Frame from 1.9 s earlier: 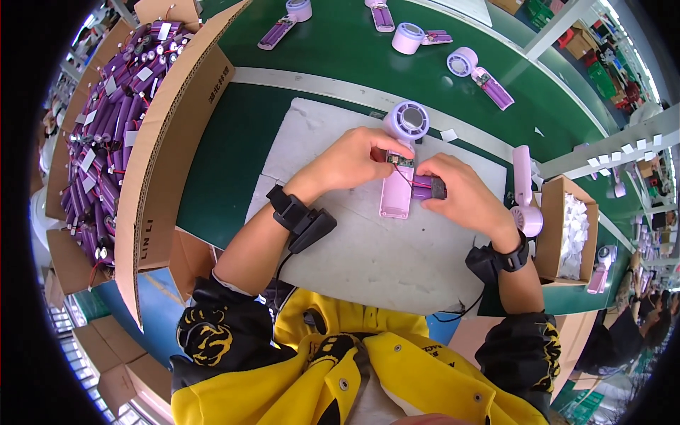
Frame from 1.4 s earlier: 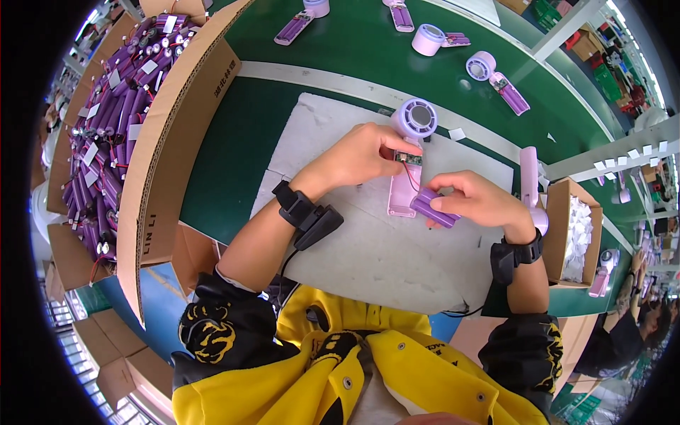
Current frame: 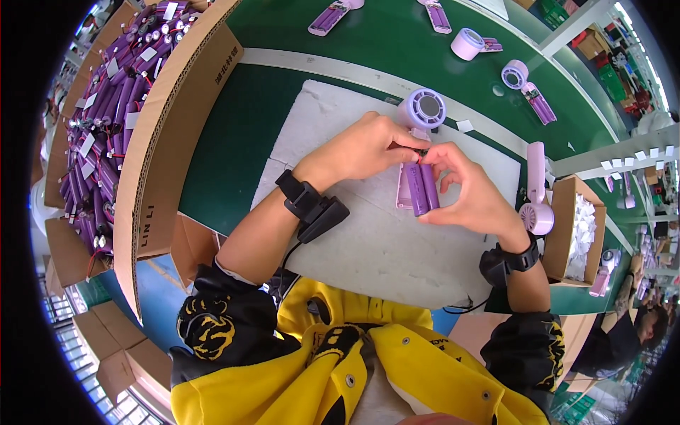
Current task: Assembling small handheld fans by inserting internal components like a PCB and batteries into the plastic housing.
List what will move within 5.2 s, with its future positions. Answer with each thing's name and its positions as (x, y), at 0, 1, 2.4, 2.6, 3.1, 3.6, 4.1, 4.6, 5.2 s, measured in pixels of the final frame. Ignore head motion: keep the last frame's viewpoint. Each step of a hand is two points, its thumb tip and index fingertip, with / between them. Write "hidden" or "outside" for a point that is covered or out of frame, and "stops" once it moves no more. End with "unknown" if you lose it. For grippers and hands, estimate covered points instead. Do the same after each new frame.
lilac handheld fan housing: (418, 147) (419, 145) (421, 150) (478, 63) stops
purple battery pack: (422, 188) (414, 181) (412, 193) (482, 78) stops
small green circuit board: (419, 152) hidden (412, 157) (439, 79) hidden hidden hidden hidden hidden
lilac handheld fan housing: (537, 192) (537, 192) (537, 192) (537, 192) (537, 192) (540, 189) (462, 180) (481, 172) (477, 175)
left hand: (411, 158)/(426, 145) (413, 153)/(430, 144) (410, 171)/(430, 150) (398, 139)/(413, 120) (380, 120)/(391, 110) (410, 134)/(418, 124) (465, 170)/(473, 134) (464, 175)/(484, 144) (470, 168)/(474, 156)
right hand: (423, 222)/(421, 167) (416, 208)/(427, 184) (416, 205)/(419, 166) (438, 163)/(454, 129) (441, 421)/(422, 405) (538, 182)/(545, 170) (473, 210)/(467, 196) (280, 125)/(266, 105) (128, 42)/(143, 40)

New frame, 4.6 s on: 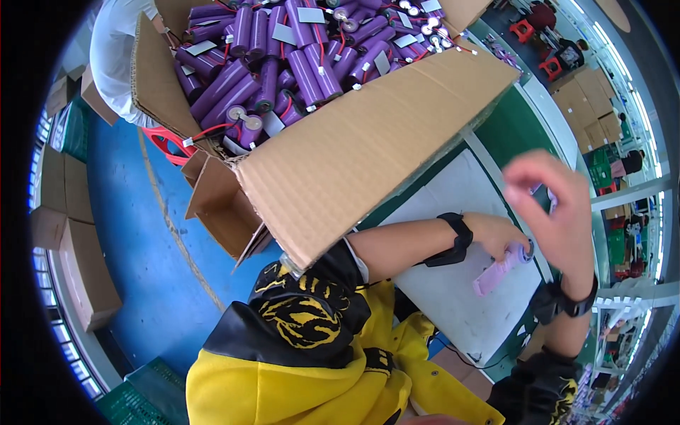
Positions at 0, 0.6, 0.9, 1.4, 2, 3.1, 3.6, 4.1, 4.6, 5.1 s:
lilac handheld fan housing: (505, 267) (499, 267) (496, 264) (487, 257) stops
purple battery pack: hidden (394, 49) (565, 229) (497, 273) (484, 271) (478, 274) (481, 274) stops
left hand: (495, 263)/(516, 249) (499, 261)/(504, 253) (490, 264)/(494, 258) (477, 253)/(479, 249) (467, 253)/(475, 246) (463, 249)/(474, 250) (467, 260)/(478, 258) (480, 264)/(479, 255) (490, 251)/(478, 251) (483, 248)/(480, 249)
right hand: (504, 193)/(504, 175) (467, 18)/(452, 21) (616, 194)/(599, 192) (486, 259)/(494, 258) (475, 262)/(484, 256) (468, 262)/(473, 257) (473, 261)/(479, 257) (472, 260)/(479, 256) (480, 259)/(481, 256) (477, 258)/(480, 256)

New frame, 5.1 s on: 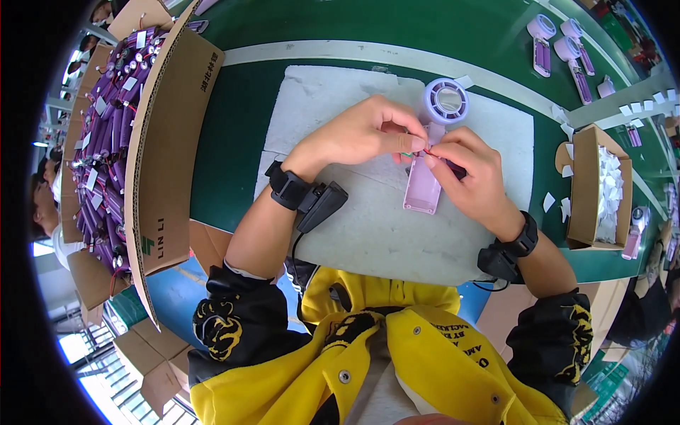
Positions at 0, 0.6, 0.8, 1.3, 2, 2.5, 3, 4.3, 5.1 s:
purple battery pack: (457, 170) (454, 172) (453, 173) (452, 172) (454, 171) (456, 168) (457, 172) (465, 185) (465, 185)
small green circuit board: (409, 154) (410, 143) (412, 143) (414, 142) (422, 137) (430, 142) (438, 143) (438, 150) (436, 150)
left hand: (421, 146)/(425, 147) (405, 163)/(425, 146) (404, 160)/(424, 142) (401, 160)/(422, 140) (410, 155)/(425, 136) (414, 156)/(436, 136) (413, 151)/(431, 135) (414, 159)/(431, 143) (422, 148)/(440, 140)
right hand: (431, 159)/(433, 154) (428, 169)/(428, 164) (426, 169)/(428, 164) (426, 170)/(428, 165) (428, 164)/(430, 158) (431, 158)/(440, 134) (434, 153)/(444, 131) (448, 153)/(450, 141) (447, 148)/(457, 143)

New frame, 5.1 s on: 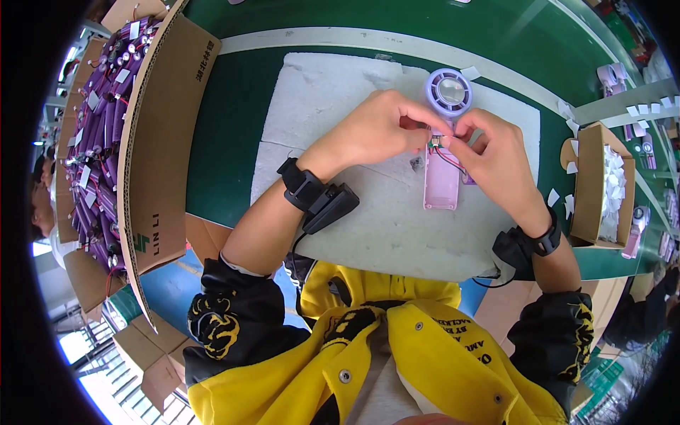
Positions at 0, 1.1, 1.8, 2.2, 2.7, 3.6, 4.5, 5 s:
lilac handheld fan housing: (444, 140) (432, 119) (433, 119) (431, 119) (431, 117) (426, 115) stops
purple battery pack: (469, 176) (466, 148) (465, 148) (465, 148) (464, 147) stops
small green circuit board: (439, 141) (430, 119) (431, 121) (429, 120) (428, 118) (424, 114) stops
left hand: (424, 140)/(443, 132) (414, 132)/(440, 116) (416, 134)/(437, 118) (416, 134)/(438, 118) (415, 131)/(436, 117) (416, 129)/(432, 113) (420, 127)/(427, 110) (417, 125)/(427, 106)
right hand: (451, 140)/(460, 135) (484, 155)/(488, 146) (482, 161)/(487, 160) (482, 160)/(488, 156) (481, 158)/(485, 152) (485, 159)/(481, 132) (485, 149)/(469, 131) (485, 148)/(470, 132)

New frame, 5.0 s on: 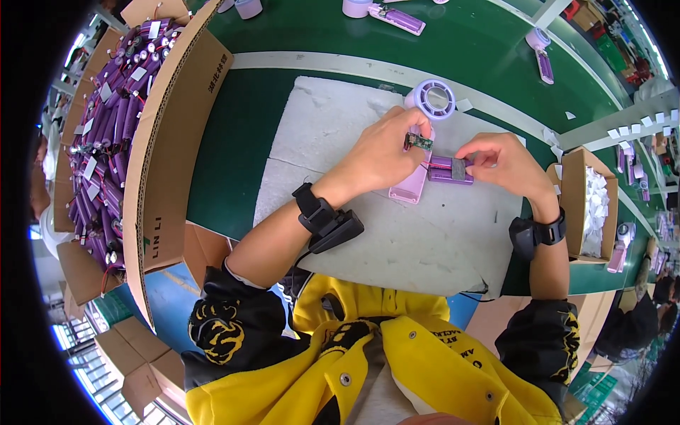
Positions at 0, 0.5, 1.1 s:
purple battery pack: (450, 170) (446, 173) (463, 186)
right hand: (473, 173)/(460, 159) (445, 186)/(433, 154) (472, 210)/(437, 145)

